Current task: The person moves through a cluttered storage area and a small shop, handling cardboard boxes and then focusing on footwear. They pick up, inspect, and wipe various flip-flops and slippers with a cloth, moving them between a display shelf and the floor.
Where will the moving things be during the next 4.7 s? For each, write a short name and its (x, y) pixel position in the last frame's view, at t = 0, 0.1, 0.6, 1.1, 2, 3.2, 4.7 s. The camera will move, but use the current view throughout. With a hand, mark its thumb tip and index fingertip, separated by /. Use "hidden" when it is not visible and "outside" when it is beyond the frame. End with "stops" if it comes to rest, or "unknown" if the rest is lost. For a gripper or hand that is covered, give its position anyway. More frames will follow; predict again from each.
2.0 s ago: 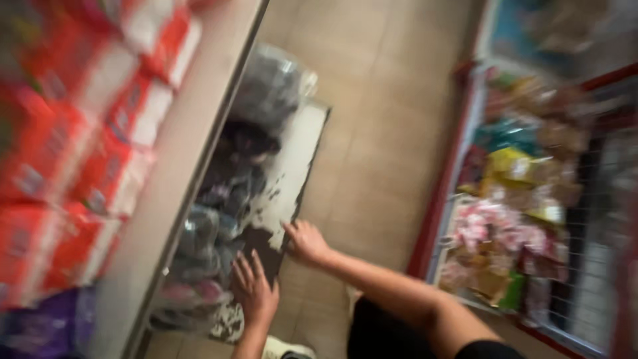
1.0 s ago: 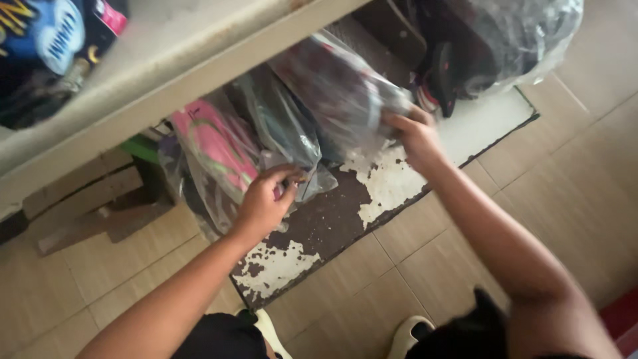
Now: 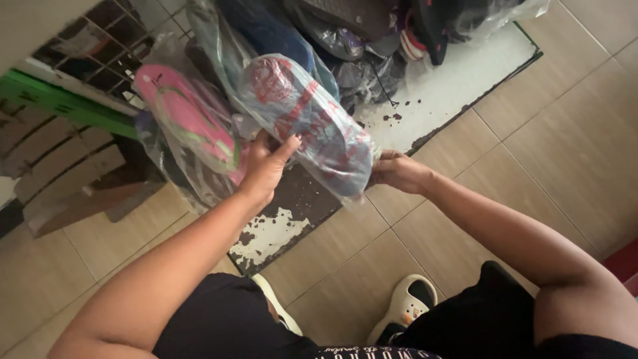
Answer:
bagged grey-blue slippers with red print: (309, 125) (311, 126) (310, 133) (329, 153) (368, 176) (368, 154) (368, 154)
bagged white flip-flops: (412, 42) (412, 42) (412, 42) (412, 42) (412, 42) (408, 43) (467, 80)
left hand: (298, 140)/(289, 123) (296, 141)/(288, 124) (298, 148)/(291, 132) (311, 171)/(303, 150) (328, 154)/(338, 121) (312, 129)/(324, 99) (323, 126)/(335, 96)
right hand: (371, 162)/(358, 161) (376, 167)/(362, 143) (354, 172)/(346, 149) (377, 185)/(365, 162) (405, 181)/(399, 155) (403, 66)/(420, 48) (526, 129)/(527, 128)

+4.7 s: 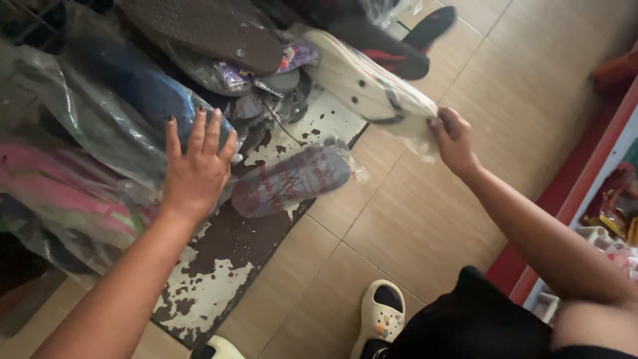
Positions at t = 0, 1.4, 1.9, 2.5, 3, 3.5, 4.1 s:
bagged white flip-flops: (367, 86) (366, 153) (357, 154) (347, 156) (358, 152) (360, 158) (369, 161)
left hand: (233, 164)/(236, 131) (267, 157)/(289, 146) (270, 164)/(282, 156) (267, 168)/(280, 158) (280, 175)/(283, 162) (279, 177)/(275, 160) (284, 178)/(284, 158)
right hand: (431, 120)/(433, 119) (445, 169)/(440, 162) (430, 171)/(425, 166) (432, 166)/(440, 127) (425, 162)/(429, 138) (428, 163)/(438, 143) (431, 158)/(444, 152)

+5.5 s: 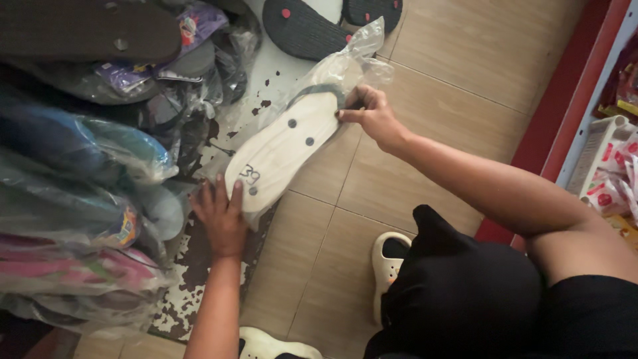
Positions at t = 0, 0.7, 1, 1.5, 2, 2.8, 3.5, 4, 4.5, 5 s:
bagged white flip-flops: (289, 145) (284, 138) (269, 135) (283, 86) outside (221, 17) stops
black flip-flop with red strap: (304, 30) (304, 30) (304, 30) (304, 30) (304, 30) (304, 30) (335, 31) (324, 168) (254, 245) (251, 267)
left hand: (235, 204)/(240, 182) (236, 200)/(237, 170) (220, 205)/(206, 162) (117, 286)/(88, 252) (126, 290)/(97, 257) (163, 282)/(143, 245) (180, 279)/(172, 245) (230, 275)/(192, 215) (232, 279)/(229, 267) (239, 289)/(235, 280)
right hand: (339, 114)/(345, 108) (358, 118)/(331, 83) (354, 103)/(327, 85) (391, 82)/(375, 54) (249, 1)/outside (316, 47)/(321, 13) (347, 56)/(348, 40) (362, 159)/(348, 168) (342, 66)/(339, 41) (367, 40)/outside

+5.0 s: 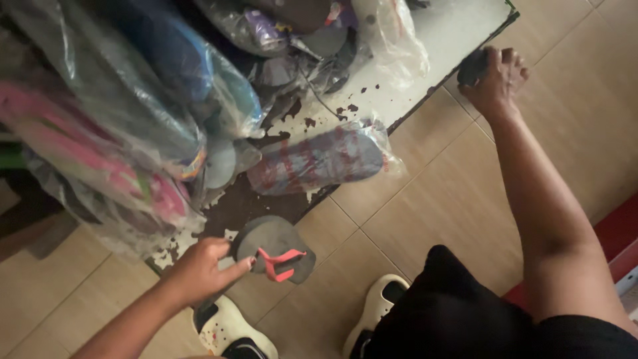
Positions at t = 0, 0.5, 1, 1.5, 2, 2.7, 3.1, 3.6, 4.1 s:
black flip-flop with red strap: (274, 250) (286, 244) (300, 218) (267, 193) (252, 231) (249, 238) (291, 234) (286, 236) (286, 236)
black flip-flop with red strap: (477, 68) (484, 123) (350, 188) (271, 253) (293, 138) (208, 168) (247, 224) stops
left hand: (252, 265)/(250, 254) (257, 244)/(256, 244) (248, 233)/(264, 232) (211, 222)/(242, 215) (214, 238)/(232, 239) (217, 249)/(229, 247) (225, 244)/(238, 245) (225, 254)/(234, 258) (213, 268)/(207, 273)
right hand: (463, 90)/(490, 47) (505, 136)/(537, 95) (403, 231)/(433, 181) (335, 267)/(324, 227) (354, 184)/(359, 139) (280, 190)/(272, 158) (305, 238)/(283, 218) (294, 211)/(267, 186) outside

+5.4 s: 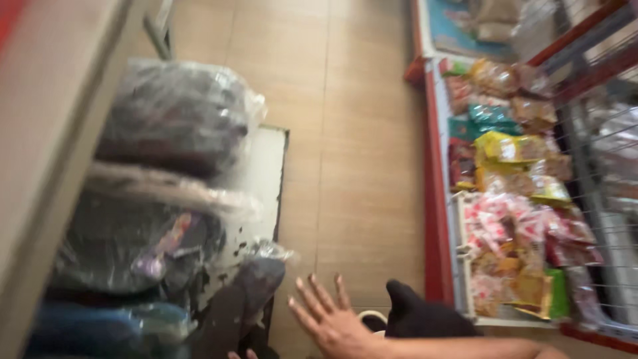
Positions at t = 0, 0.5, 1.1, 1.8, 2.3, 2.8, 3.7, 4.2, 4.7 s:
left hand: (270, 340)/(250, 331) outside/(348, 327) outside outside outside outside outside outside outside
right hand: (306, 338)/(289, 298) outside/(359, 340) outside outside outside outside outside outside outside

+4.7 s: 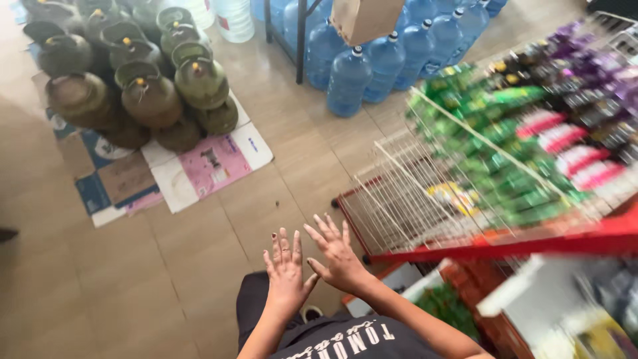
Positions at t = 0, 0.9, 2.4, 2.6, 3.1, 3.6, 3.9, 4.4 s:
brown cardboard box: (367, 18) (367, 18) (367, 18) (367, 18) (370, 4) outside outside hidden
left hand: (317, 275)/(295, 234) (325, 43)/(331, 14) outside outside outside outside outside (358, 21)/(380, 22)
right hand: (311, 262)/(309, 226) (338, 47)/(355, 32) outside outside outside outside outside (356, 13)/(378, 21)

